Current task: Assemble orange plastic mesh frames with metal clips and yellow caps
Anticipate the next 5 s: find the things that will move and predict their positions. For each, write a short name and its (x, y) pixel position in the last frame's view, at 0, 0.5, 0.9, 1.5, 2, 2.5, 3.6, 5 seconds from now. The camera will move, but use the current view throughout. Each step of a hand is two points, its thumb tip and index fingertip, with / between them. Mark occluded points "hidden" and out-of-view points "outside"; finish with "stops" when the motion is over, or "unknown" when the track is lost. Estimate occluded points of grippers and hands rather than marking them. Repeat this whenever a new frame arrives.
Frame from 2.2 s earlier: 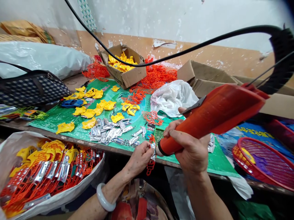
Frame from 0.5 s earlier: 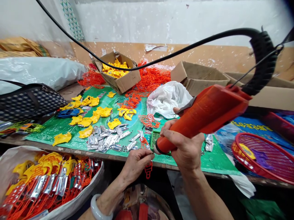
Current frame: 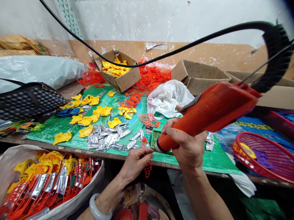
orange electric screwdriver: (205, 116) (199, 120) (196, 121) (196, 122) (191, 122) (187, 128) (185, 91) (185, 91)
orange plastic mesh frame: (147, 158) (148, 158) (148, 158) (148, 159) (148, 159) (148, 162) (134, 185) (131, 134)
left hand: (153, 155)/(156, 155) (151, 151)/(152, 144) (153, 151)/(152, 143) (154, 149)/(154, 145) (153, 150)/(153, 153) (154, 149)/(156, 148) (133, 191)/(135, 174) (135, 137)/(133, 133)
right hand: (168, 127)/(171, 128) (162, 133)/(166, 135) (159, 134)/(165, 134) (159, 136)/(165, 133) (156, 137)/(160, 137) (154, 142)/(159, 140) unknown

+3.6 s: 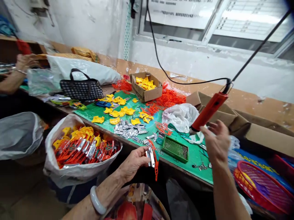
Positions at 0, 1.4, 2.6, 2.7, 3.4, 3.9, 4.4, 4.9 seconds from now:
orange plastic mesh frame: (153, 159) (149, 131) (158, 144) (158, 143) (157, 140) (161, 150) (159, 166) (145, 149)
left hand: (153, 161)/(155, 153) (152, 134)/(150, 131) (160, 148)/(161, 148) (159, 145)/(161, 146) (153, 149)/(153, 147) (160, 157)/(159, 156) (147, 158)/(153, 150) (147, 146)/(149, 147)

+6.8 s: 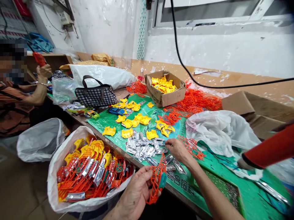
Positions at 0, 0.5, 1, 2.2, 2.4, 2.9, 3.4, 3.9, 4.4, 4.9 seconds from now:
orange plastic mesh frame: (157, 179) (156, 176) (161, 171) (160, 166) (154, 164) (139, 165) (133, 167) (132, 167) (146, 166) (181, 173)
silver metal clip: hidden hidden (172, 145) (168, 163) (168, 158) hidden hidden hidden hidden hidden
silver metal clip: hidden hidden hidden hidden hidden hidden hidden hidden (163, 153) (186, 188)
left hand: (153, 170)/(154, 171) (153, 167)/(154, 168) (159, 162)/(158, 162) (159, 159)/(161, 159) (156, 160)/(157, 157) (139, 162)/(141, 158) (132, 162)/(134, 159) (131, 163)/(132, 159) (144, 158)/(149, 157) (181, 187)/(186, 184)
right hand: (167, 145)/(165, 146) (160, 144)/(161, 142) (174, 150)/(176, 149) (170, 163)/(171, 165) (169, 157)/(170, 156) (145, 137)/(143, 136) (140, 138)/(141, 134) (136, 134)/(138, 131) (165, 149)/(168, 150) (188, 189)/(187, 183)

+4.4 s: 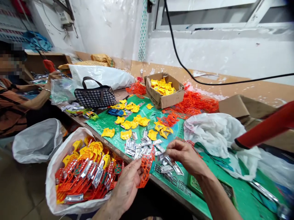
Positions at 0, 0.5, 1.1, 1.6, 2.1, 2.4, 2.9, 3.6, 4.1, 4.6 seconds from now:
orange plastic mesh frame: (146, 167) (179, 174) (184, 186) (188, 191) (190, 194) (193, 197) (194, 197) (198, 204) (200, 211) (205, 216)
silver metal clip: (162, 155) (184, 189) (183, 207) (197, 213) (200, 217) (200, 216) (200, 219) hidden hidden hidden
left hand: (144, 159)/(149, 159) (180, 188)/(184, 185) (181, 205)/(193, 205) (183, 213)/(201, 211) (187, 217)/(203, 219) (186, 218)/outside (185, 218)/outside outside outside outside
right hand: (164, 151)/(167, 152) (186, 190)/(185, 185) (191, 205)/(192, 198) (197, 215)/(199, 210) (199, 219)/(200, 211) (204, 218)/(200, 208) outside outside outside outside

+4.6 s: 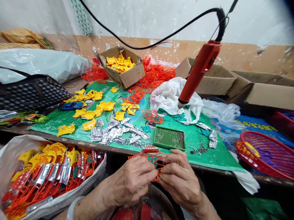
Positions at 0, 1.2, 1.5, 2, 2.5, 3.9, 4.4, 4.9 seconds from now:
left hand: (147, 178)/(158, 181) (149, 177)/(153, 182) (148, 180)/(155, 183) (152, 183)/(154, 186) (153, 183)/(158, 186) (151, 189)/(159, 186) (149, 188)/(156, 185) (148, 176)/(154, 180)
right hand: (160, 176)/(159, 182) (159, 175)/(155, 178) (159, 179)/(158, 182) (158, 183)/(157, 186) (157, 185)/(158, 185) (160, 190)/(160, 190) (158, 187)/(156, 188) (158, 177)/(154, 177)

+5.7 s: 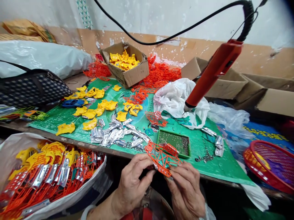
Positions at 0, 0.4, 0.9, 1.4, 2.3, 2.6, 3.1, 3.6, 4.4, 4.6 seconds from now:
orange plastic mesh frame: (162, 158) (161, 160) (162, 161) (162, 166) (159, 167) (160, 168) (160, 171) (160, 172) (166, 189) (160, 182)
silver metal clip: (155, 167) (155, 170) hidden hidden hidden (153, 178) hidden hidden (159, 181) (157, 172)
left hand: (152, 169)/(157, 166) (151, 170)/(158, 168) (151, 174)/(161, 170) (151, 179)/(159, 178) (150, 181)/(159, 182) (150, 179)/(160, 175) (156, 184)/(162, 185) (160, 192)/(168, 190) (163, 191)/(167, 193) (164, 177)/(166, 180)
right hand: (170, 177)/(169, 175) (168, 177)/(167, 175) (169, 181)/(168, 180) (169, 184)/(167, 184) (168, 186)/(166, 187) (169, 186)/(166, 186) (170, 188)/(167, 188) (171, 191)/(170, 192) (166, 174)/(168, 169) (179, 157)/(180, 151)

